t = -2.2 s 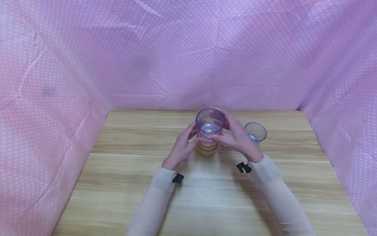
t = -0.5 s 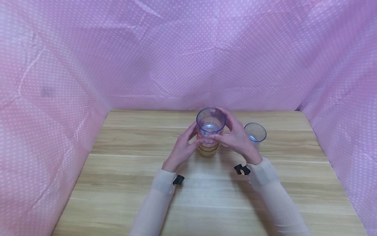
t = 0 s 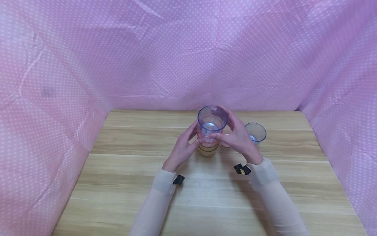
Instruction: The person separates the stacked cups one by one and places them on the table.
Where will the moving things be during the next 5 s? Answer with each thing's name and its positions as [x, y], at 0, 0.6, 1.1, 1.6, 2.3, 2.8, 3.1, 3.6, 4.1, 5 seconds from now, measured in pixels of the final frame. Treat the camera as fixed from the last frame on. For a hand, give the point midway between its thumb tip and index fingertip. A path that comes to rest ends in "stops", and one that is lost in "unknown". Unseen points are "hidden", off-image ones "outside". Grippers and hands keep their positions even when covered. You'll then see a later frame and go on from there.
clear blue plastic cup: [212, 122] [213, 119] [216, 117] [222, 116] [233, 118] [243, 119] [250, 120] [259, 122] [266, 123] [285, 125]
right hand: [212, 122] [214, 120] [217, 116] [224, 115] [235, 117] [245, 118] [251, 119] [261, 120] [269, 121] [289, 123]

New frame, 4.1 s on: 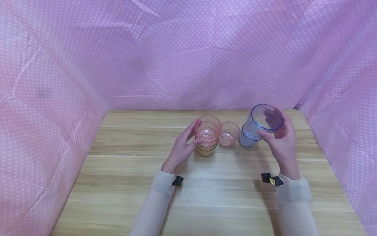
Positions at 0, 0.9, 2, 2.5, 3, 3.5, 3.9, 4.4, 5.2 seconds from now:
clear blue plastic cup: [264, 121] [282, 123] [287, 128] [281, 131] [277, 134] [275, 137] stops
right hand: [266, 119] [287, 122] [288, 126] [284, 129] [279, 133] [277, 135] [278, 134] [285, 130] [269, 127]

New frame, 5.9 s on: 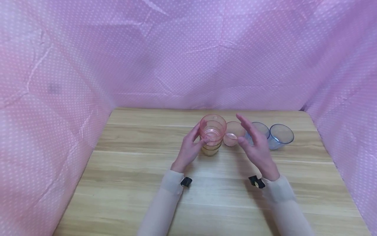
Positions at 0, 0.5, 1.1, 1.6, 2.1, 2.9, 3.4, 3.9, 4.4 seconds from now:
right hand: [238, 126] [220, 125] [219, 126] [218, 126] [213, 129] stops

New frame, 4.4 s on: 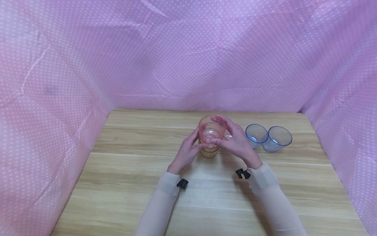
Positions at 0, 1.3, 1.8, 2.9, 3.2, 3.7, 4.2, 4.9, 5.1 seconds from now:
clear pink plastic cup: [211, 131] [215, 127] [217, 126] [232, 127] [238, 128] [245, 130] [253, 131] [267, 130] [272, 129]
right hand: [211, 129] [216, 126] [217, 125] [232, 126] [237, 126] [246, 129] [254, 130] [272, 128] [275, 127]

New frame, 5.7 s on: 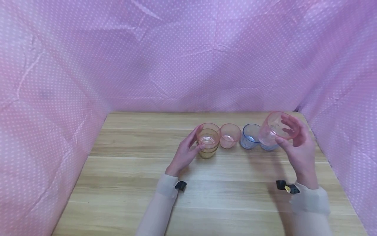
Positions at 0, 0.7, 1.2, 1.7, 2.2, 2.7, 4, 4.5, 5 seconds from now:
clear pink plastic cup: [277, 128] [292, 130] [304, 129] [312, 130] [312, 131] [309, 135] [298, 140] stops
right hand: [282, 127] [299, 128] [312, 129] [320, 129] [320, 131] [314, 134] [304, 138] [301, 140] [309, 138]

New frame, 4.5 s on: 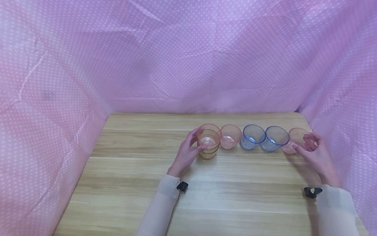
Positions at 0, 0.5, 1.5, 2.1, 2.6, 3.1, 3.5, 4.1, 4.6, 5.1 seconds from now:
right hand: [301, 141] [310, 139] [277, 142] [237, 146] [220, 141] [213, 136] [211, 136] stops

